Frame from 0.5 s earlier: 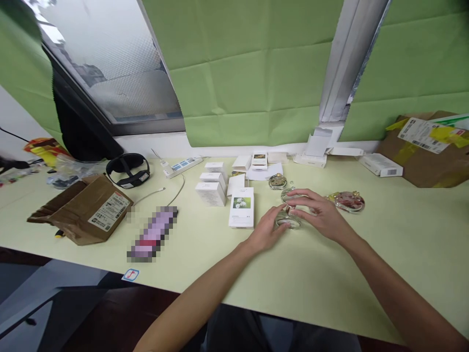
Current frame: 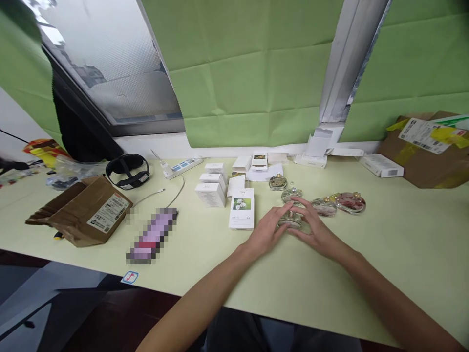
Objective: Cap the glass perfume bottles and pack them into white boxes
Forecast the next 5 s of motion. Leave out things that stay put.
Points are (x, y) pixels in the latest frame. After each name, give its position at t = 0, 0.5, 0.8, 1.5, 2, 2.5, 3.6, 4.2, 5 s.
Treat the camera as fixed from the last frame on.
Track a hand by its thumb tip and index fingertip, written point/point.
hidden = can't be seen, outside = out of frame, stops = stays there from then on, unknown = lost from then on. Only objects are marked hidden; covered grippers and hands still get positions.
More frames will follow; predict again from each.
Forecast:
clear glass perfume bottle: (292, 221) (288, 222) (289, 221) (303, 233) stops
round metallic bottle cap: (291, 212) (289, 214) (290, 213) (308, 223) stops
white perfume box with flower picture: (242, 208) (237, 210) (256, 211) (253, 217) (245, 218) (258, 220) (259, 219) (259, 219) (273, 202)
white cardboard box liner: (257, 174) (257, 174) (257, 174) (257, 174) (254, 174) (247, 170) (286, 180) (284, 174) (272, 171)
left hand: (290, 226)/(292, 203) (275, 216)/(270, 194) (257, 222)/(256, 195) (251, 236)/(259, 193) (245, 213)/(245, 194) (251, 202)/(247, 188) (278, 184)/(277, 153) (264, 194)/(258, 191) (268, 200)/(264, 185)
right hand: (292, 229)/(287, 210) (295, 227)/(288, 208) (292, 224)/(290, 204) (344, 208)/(337, 190) (257, 177)/(262, 177) (258, 172)/(262, 172) (290, 188)/(282, 161) (292, 175)/(285, 166) (280, 180)/(275, 163)

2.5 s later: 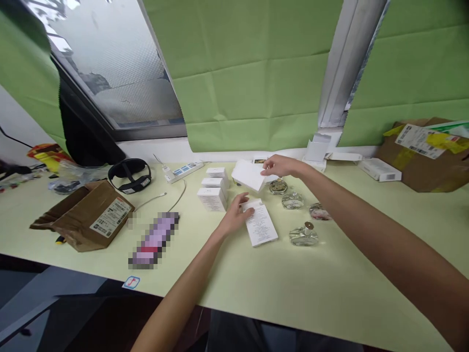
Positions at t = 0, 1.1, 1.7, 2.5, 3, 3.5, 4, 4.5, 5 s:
white perfume box with flower picture: (259, 224) (261, 223) (261, 223) (274, 206) stops
white cardboard box liner: (248, 175) (287, 185) (285, 178) (273, 176) (268, 179) (267, 180) (268, 180) (270, 180) (271, 177)
left hand: (253, 206)/(248, 192) (279, 189)/(278, 159) (265, 199)/(259, 195) (270, 204)/(265, 190) (270, 203)/(266, 187) (269, 202)/(265, 187) (264, 197)/(265, 187) stops
right hand: (259, 176)/(263, 177) (291, 193)/(282, 166) (293, 180)/(286, 171) (281, 186)/(276, 169) (278, 189)/(273, 173) (277, 188)/(273, 174) (279, 189)/(271, 179) (281, 189)/(272, 181) (281, 187)/(276, 180)

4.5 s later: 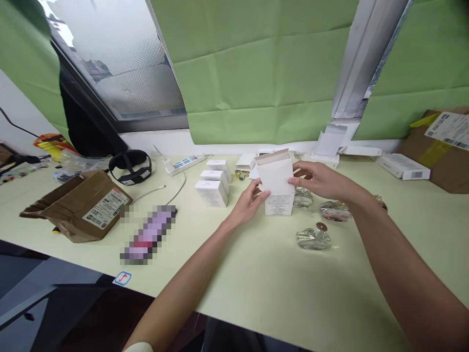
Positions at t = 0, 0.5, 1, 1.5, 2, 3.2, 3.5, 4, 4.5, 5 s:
white cardboard box liner: (276, 173) (277, 170) (278, 170) (281, 175) (287, 179) (286, 184) (286, 189) (285, 191) hidden hidden
right hand: (289, 182)/(278, 174) (289, 180)/(283, 173) (289, 178)/(289, 177) (292, 183)/(291, 180) (299, 189)/(297, 183) (291, 186)/(288, 185) (287, 190)/(283, 191) (281, 190)/(283, 196) (280, 188)/(283, 196) (280, 192)/(280, 196)

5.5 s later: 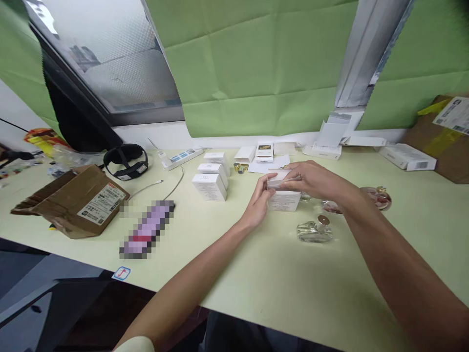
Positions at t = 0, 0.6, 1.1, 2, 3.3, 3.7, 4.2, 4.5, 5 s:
clear glass perfume bottle: (314, 233) (314, 233) (314, 233) (312, 195) (281, 179) (280, 181) (280, 183) stops
round metallic bottle cap: (323, 221) (323, 221) (323, 221) (332, 177) (292, 160) (288, 166) (291, 172) (288, 178) hidden
left hand: (273, 190)/(276, 176) (276, 191)/(276, 175) (279, 196)/(281, 192) (277, 193)/(277, 178) (279, 195)/(274, 175) (280, 196)/(274, 175) (277, 191)/(277, 181) stops
right hand: (275, 186)/(289, 193) (284, 181)/(286, 180) (327, 164)/(314, 158) (319, 192)/(319, 188) (287, 178)/(296, 177) (285, 183)/(293, 180) (284, 180)/(287, 182) (282, 184)/(287, 189) (279, 189)/(287, 202)

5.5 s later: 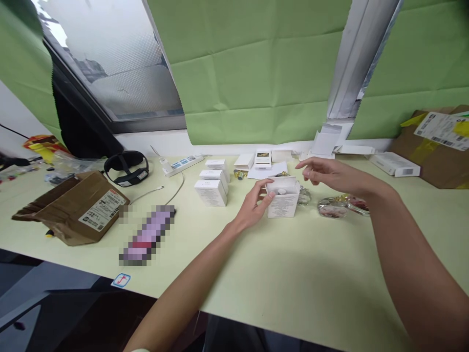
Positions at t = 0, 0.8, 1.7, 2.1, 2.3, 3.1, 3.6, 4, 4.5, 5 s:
white perfume box with flower picture: (282, 203) (283, 203) (283, 204) (283, 203) (283, 203) (283, 203) (283, 203) (283, 202) (284, 201) (259, 203)
left hand: (273, 193)/(274, 183) (271, 192)/(275, 188) (271, 193)/(271, 182) (269, 194)/(279, 189) (270, 194)/(278, 188) (274, 191)/(277, 191) (275, 193)/(279, 192) (273, 194)/(280, 184) (281, 202)/(287, 187) (249, 201)/(259, 191)
right hand: (303, 174)/(295, 172) (289, 190)/(287, 188) (290, 186)/(284, 186) (288, 194)/(280, 192) (290, 195)/(281, 192) (289, 196)/(281, 190) (289, 191)/(282, 192) (288, 194)/(280, 189) (286, 191)/(280, 183) (318, 172)/(309, 165)

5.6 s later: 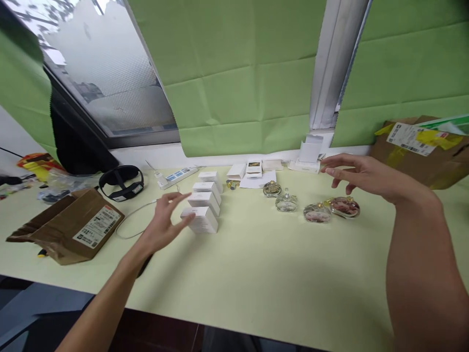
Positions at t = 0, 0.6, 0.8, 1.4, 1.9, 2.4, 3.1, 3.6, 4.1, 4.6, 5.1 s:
closed white perfume box: (210, 178) (216, 182) (215, 180) (288, 165) (291, 168) stops
closed white perfume box: (207, 189) (207, 189) (207, 189) (207, 189) (207, 189) (207, 189) (225, 171) (300, 154) (309, 170) (313, 164) (321, 163)
left hand: (192, 212)/(192, 194) (222, 177)/(210, 172) (221, 173)/(209, 169) (300, 153)/(284, 149) (302, 159)/(288, 157) (251, 165)/(246, 161) (234, 162)/(233, 160) (302, 148)/(300, 148) (312, 163)/(314, 163) (317, 162)/(321, 159) (207, 195)/(212, 186)
right hand: (328, 172)/(321, 167) (337, 168)/(328, 163) (342, 166)/(332, 160) (352, 160)/(343, 157) (348, 159)/(340, 158) (351, 160)/(343, 157) (348, 161)/(341, 160) (353, 162)/(347, 156) (356, 158)/(346, 154) (363, 155)/(351, 152) (361, 157)/(351, 153)

